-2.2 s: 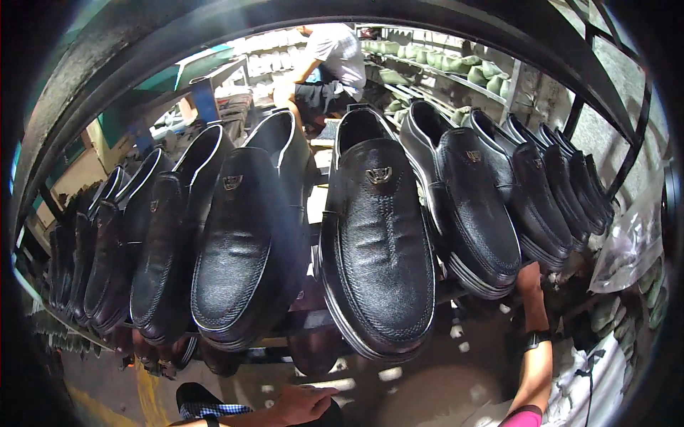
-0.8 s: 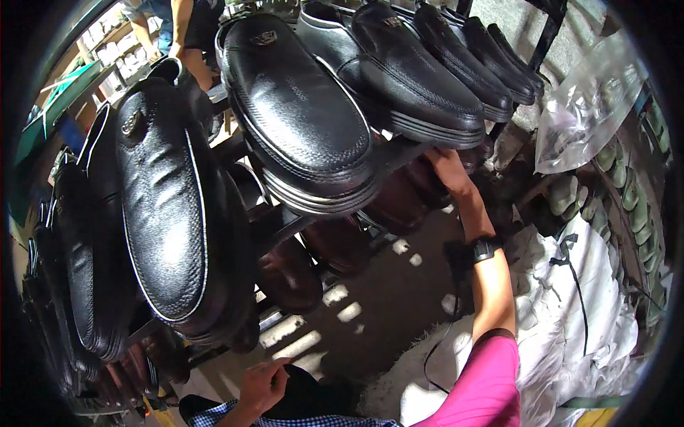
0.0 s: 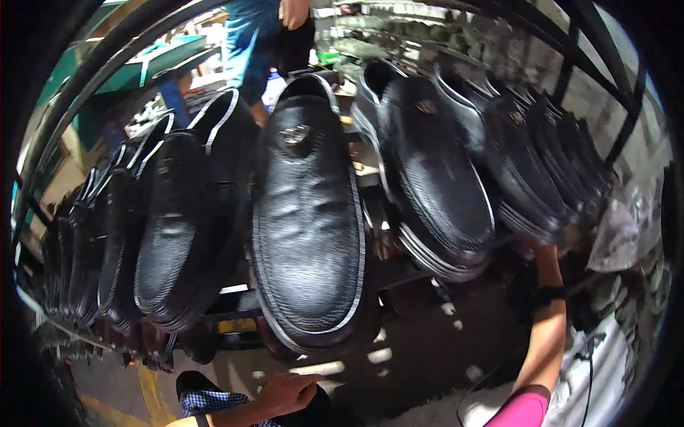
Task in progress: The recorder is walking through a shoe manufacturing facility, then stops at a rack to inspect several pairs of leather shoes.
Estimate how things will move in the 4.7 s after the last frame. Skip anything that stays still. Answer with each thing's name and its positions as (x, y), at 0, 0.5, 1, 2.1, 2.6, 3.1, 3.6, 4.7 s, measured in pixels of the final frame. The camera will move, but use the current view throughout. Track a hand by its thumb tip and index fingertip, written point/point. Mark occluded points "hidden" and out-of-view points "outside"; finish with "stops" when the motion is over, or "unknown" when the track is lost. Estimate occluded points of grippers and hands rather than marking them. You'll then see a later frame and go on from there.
left hand: (312, 389)/(320, 380) (315, 390)/(322, 379) (312, 388)/(318, 382) (319, 385)/(322, 372) (326, 383)/(327, 370) (309, 384)/(316, 380) (308, 379)/(319, 377) (319, 377)/(320, 371)
right hand: (514, 227)/(522, 209) (518, 233)/(526, 215) (517, 245)/(524, 230) (547, 224)/(550, 218) (556, 223)/(555, 216) (557, 228)/(550, 222) (557, 229)/(549, 222) (601, 152)/(602, 144)

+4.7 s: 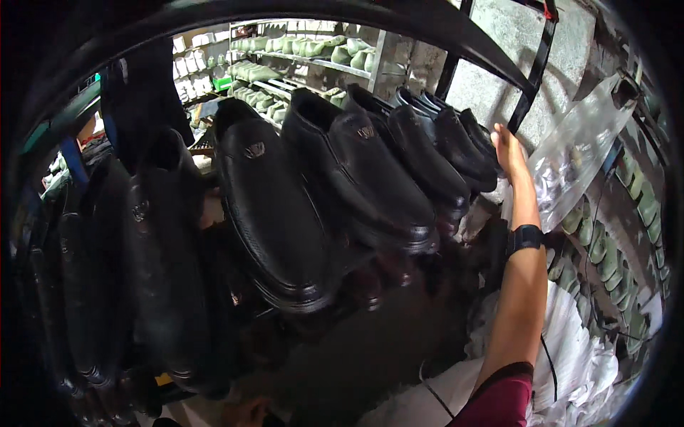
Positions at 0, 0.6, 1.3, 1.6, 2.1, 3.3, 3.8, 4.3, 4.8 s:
right hand: (494, 137)/(495, 128) (483, 143)/(475, 134) (481, 138)/(473, 132) (476, 135)/(473, 139) (477, 133)/(481, 139) (489, 127)/(489, 131) (456, 145)/(456, 135) (452, 140)/(449, 133) (451, 133)/(453, 137)

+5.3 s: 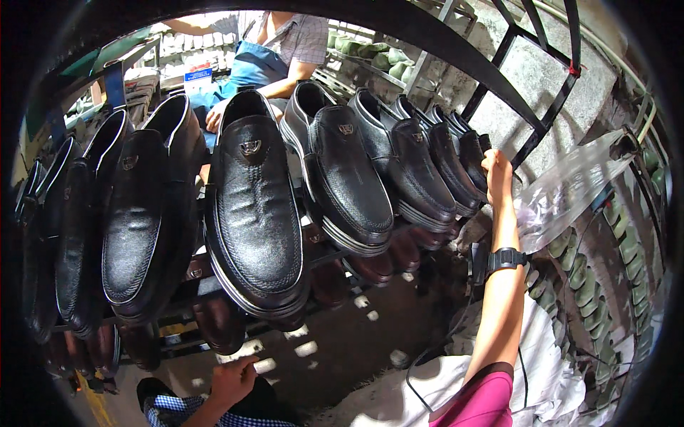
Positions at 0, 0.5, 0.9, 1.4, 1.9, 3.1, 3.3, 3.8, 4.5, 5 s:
left hand: (251, 369)/(253, 361) (252, 367)/(254, 361) (252, 367)/(254, 361) (251, 368)/(253, 361) (251, 367)/(254, 360) (248, 368)/(252, 361) (246, 368)/(251, 362) (250, 369)/(253, 362) (230, 367)/(228, 366) (232, 369)/(231, 365)
right hand: (488, 152)/(482, 156) (490, 147)/(481, 150) (457, 158)/(456, 145) (450, 154)/(454, 154) (455, 149)/(454, 153) (448, 145)/(455, 152) (448, 151)/(452, 152) (464, 155)/(462, 138) (418, 158)/(422, 149) (421, 157)/(422, 151)

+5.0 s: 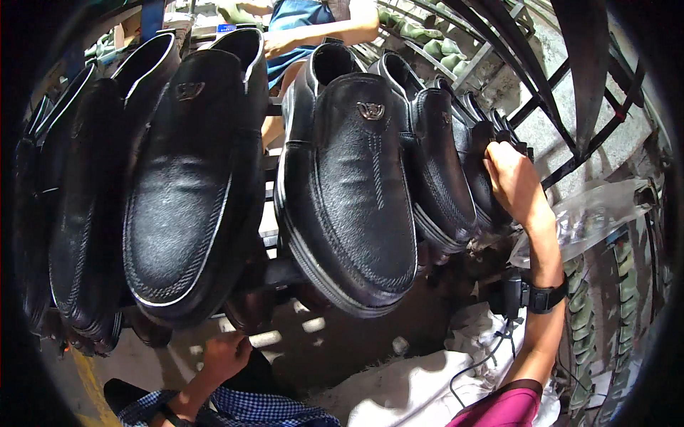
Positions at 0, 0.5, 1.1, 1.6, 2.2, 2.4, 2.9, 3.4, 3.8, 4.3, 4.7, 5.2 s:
left hand: (246, 344)/(245, 340) (254, 353)/(259, 347) (255, 356)/(259, 350) (252, 355)/(257, 348) (244, 357)/(248, 351) (244, 356)/(248, 350) (241, 359)/(245, 353) (237, 363)/(240, 358) (237, 363)/(240, 356) (206, 365)/(186, 349) (217, 309)/(205, 252) (229, 305)/(206, 252)
right hand: (489, 161)/(490, 156) (487, 155)/(484, 160) (451, 156)/(457, 154) (458, 147)/(458, 154) (452, 127)/(456, 135) (460, 135)/(462, 142) (378, 164)/(382, 142) (384, 142)/(393, 136) (362, 133)/(370, 145) (265, 131)/(277, 108) (233, 147)/(257, 138) (239, 142)/(247, 156)

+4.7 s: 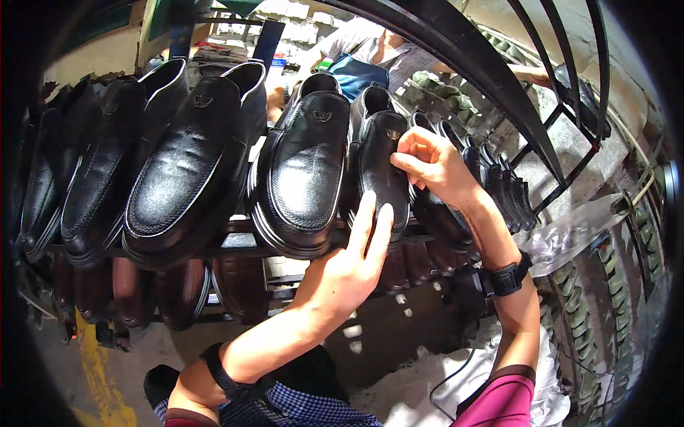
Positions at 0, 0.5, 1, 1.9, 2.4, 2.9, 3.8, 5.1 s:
left hand: (363, 259)/(381, 214) (376, 254)/(382, 214) (365, 254)/(382, 212) (322, 262)/(318, 217) (326, 265)/(320, 217) (326, 264)/(316, 217) (226, 258)/(153, 206) (177, 266)/(92, 204)
right hand: (393, 163)/(402, 161) (397, 161)/(397, 169) (406, 152)/(403, 158) (322, 123)/(326, 122) (312, 143)/(333, 143) (329, 159)/(341, 181) (222, 134)/(236, 135) (177, 109)/(174, 125)

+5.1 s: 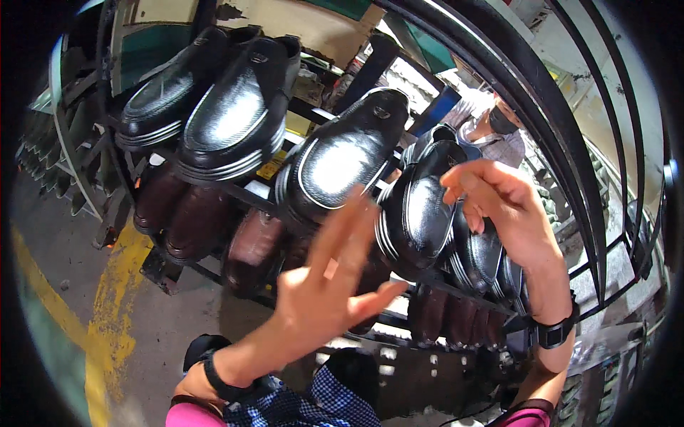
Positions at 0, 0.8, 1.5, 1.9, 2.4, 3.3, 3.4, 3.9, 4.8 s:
black leather loafer with metal emblem: (342, 160) (344, 177) (347, 163) (334, 173) (334, 173) (334, 173) (334, 173) (334, 173) hidden
black leather loafer with metal emblem: (237, 112) (237, 112) (237, 112) (237, 112) (249, 109) (247, 109) (248, 110) (248, 105) (208, 113)
black leather loafer with metal emblem: (171, 94) (171, 94) (171, 94) (171, 94) (171, 94) (171, 94) (171, 94) (171, 94) (191, 97)
left hand: (394, 276)/(361, 197) (350, 235)/(305, 168) (354, 234)/(302, 171) (255, 173)/(201, 110) (254, 178)/(212, 126) (256, 175)/(214, 123) (256, 174)/(215, 123) (255, 181)/(217, 123) (194, 141)/(152, 105)
right hand: (463, 178)/(446, 182) (357, 120)/(375, 126) (373, 169)/(395, 187) (317, 83)/(311, 80) (265, 91)/(278, 90) (264, 80)/(269, 90) (263, 79)/(268, 87) (252, 85)/(260, 100) (215, 53)/(228, 57)

